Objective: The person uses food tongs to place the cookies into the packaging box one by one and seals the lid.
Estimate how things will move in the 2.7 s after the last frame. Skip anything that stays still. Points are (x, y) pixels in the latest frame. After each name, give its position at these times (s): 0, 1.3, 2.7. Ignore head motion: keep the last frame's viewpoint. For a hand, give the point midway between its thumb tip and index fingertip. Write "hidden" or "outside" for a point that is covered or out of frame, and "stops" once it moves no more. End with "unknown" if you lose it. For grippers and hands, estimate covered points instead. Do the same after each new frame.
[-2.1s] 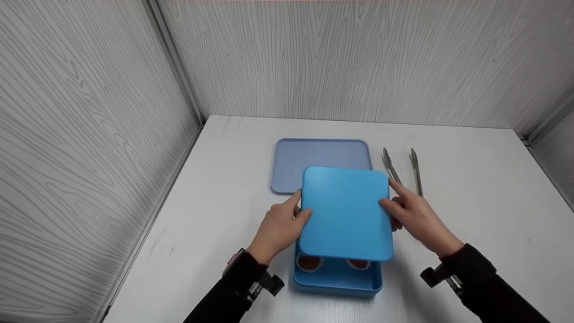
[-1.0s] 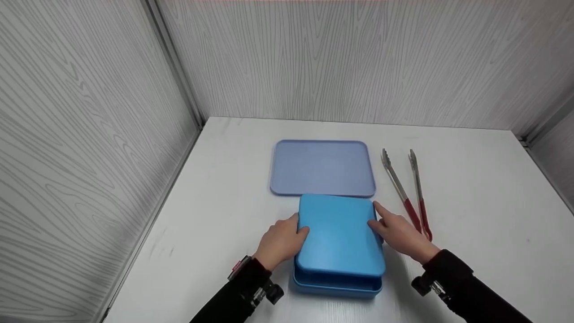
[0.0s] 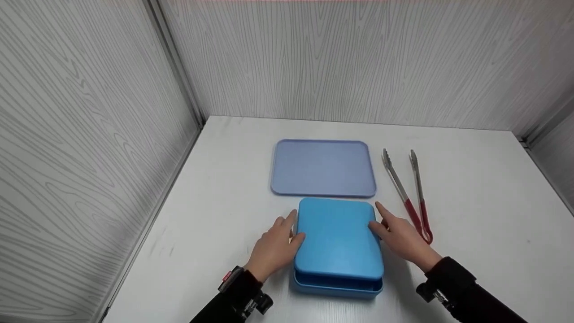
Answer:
left hand: (297, 218) (317, 267) unknown
right hand: (369, 208) (352, 269) (355, 265)

